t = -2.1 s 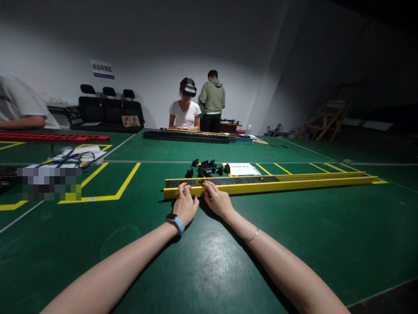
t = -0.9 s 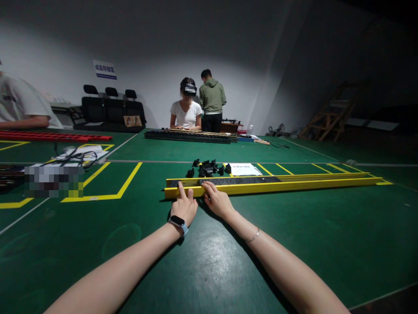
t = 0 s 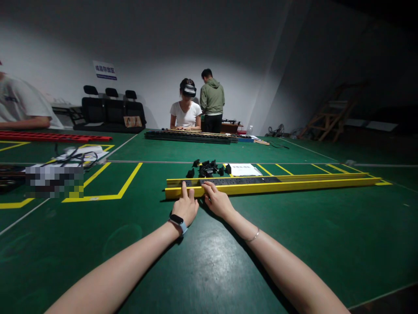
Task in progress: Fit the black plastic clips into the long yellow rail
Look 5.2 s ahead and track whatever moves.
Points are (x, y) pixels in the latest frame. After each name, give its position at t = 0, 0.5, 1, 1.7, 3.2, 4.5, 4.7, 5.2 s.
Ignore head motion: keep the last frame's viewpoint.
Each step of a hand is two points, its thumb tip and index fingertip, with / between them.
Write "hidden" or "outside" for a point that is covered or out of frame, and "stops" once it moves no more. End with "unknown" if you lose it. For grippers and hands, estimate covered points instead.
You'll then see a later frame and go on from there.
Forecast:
black plastic clip: hidden hidden hidden hidden (208, 166) (217, 162) (205, 174) (163, 171)
left hand: (196, 200)/(192, 191) (197, 199)/(193, 190) (197, 201)/(194, 191) (197, 201)/(194, 191) (196, 201)/(193, 192) (195, 195)/(192, 189) (193, 184)/(192, 181) (169, 173)/(168, 173)
right hand: (208, 196)/(203, 185) (207, 196)/(203, 185) (208, 196)/(203, 185) (209, 193)/(205, 184) (206, 169)/(204, 167) (213, 165)/(214, 159) (211, 177)/(211, 173) (188, 205)/(190, 198)

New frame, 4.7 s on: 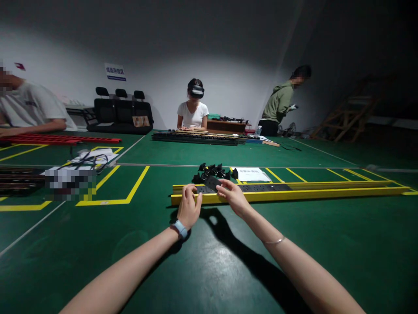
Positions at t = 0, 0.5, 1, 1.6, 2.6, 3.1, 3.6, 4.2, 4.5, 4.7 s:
black plastic clip: (212, 183) (169, 179) (164, 192) (166, 193) (168, 195) (169, 197) (176, 192) (180, 191) stops
left hand: (199, 193)/(197, 189) (175, 181)/(174, 180) (164, 190)/(161, 189) (167, 190)/(163, 190) (166, 190)/(168, 193) (167, 192)/(170, 194) (181, 200)/(182, 196) (185, 205)/(185, 195) (183, 201)/(174, 188) (183, 201)/(175, 189)
right hand: (217, 186)/(218, 181) (194, 216)/(196, 208) (194, 222)/(193, 216) (194, 223)/(193, 218) (194, 223)/(192, 219) (194, 223)/(192, 220) (193, 223)/(192, 220) (197, 217)/(194, 213) (222, 173)/(223, 169) (219, 172)/(226, 168)

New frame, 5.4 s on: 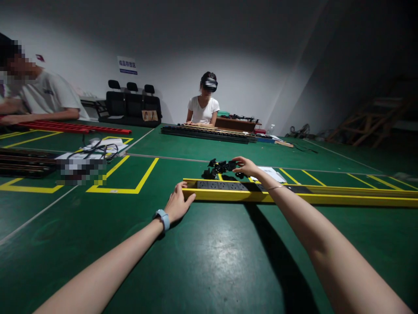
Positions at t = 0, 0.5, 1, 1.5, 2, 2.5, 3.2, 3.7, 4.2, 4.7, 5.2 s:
black plastic clip: hidden hidden (229, 167) (230, 165) (224, 167) (219, 174) (203, 206) (174, 184) (176, 186) stops
left hand: (193, 194)/(187, 184) (192, 195)/(187, 185) (192, 195)/(187, 185) (192, 195)/(187, 185) (192, 195)/(188, 185) (192, 194)/(187, 184) (204, 218)/(204, 193) (180, 185)/(168, 176) (180, 188)/(174, 177) stops
right hand: (234, 171)/(233, 161) (228, 175)/(231, 172) (232, 171)/(228, 169) (234, 168)/(229, 160) (224, 168)/(222, 164) (220, 174)/(219, 169) (208, 203)/(205, 202) (208, 202)/(203, 199) (206, 207)/(203, 199) stops

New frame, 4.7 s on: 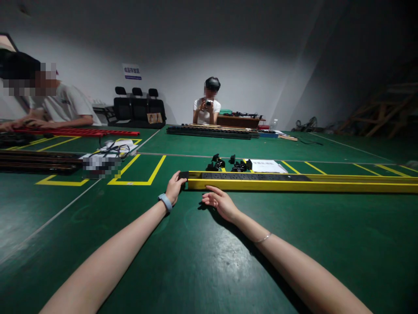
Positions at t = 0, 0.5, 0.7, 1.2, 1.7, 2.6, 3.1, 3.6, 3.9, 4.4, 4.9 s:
long yellow rail: (292, 183) (292, 183) (292, 183) (292, 183) (292, 183) (255, 186) (232, 186) (227, 185) (227, 185) (222, 185) (222, 185)
black plastic clip: (184, 177) (184, 177) (185, 177) (191, 176) (194, 175) hidden hidden hidden hidden hidden hidden
left hand: (186, 178)/(181, 170) (187, 178)/(182, 172) (186, 177)/(182, 174) (190, 178)/(191, 178) (195, 182)/(192, 182) (112, 186)/(110, 187) (87, 178)/(81, 183) unknown
right hand: (209, 195)/(207, 187) (209, 195)/(206, 187) (209, 195)/(206, 187) (209, 195)/(206, 187) (206, 196)/(203, 188) (282, 192)/(286, 183) (264, 187)/(268, 188) (262, 187)/(265, 188) (259, 187)/(260, 181) (211, 193)/(209, 180) (218, 191)/(212, 180)

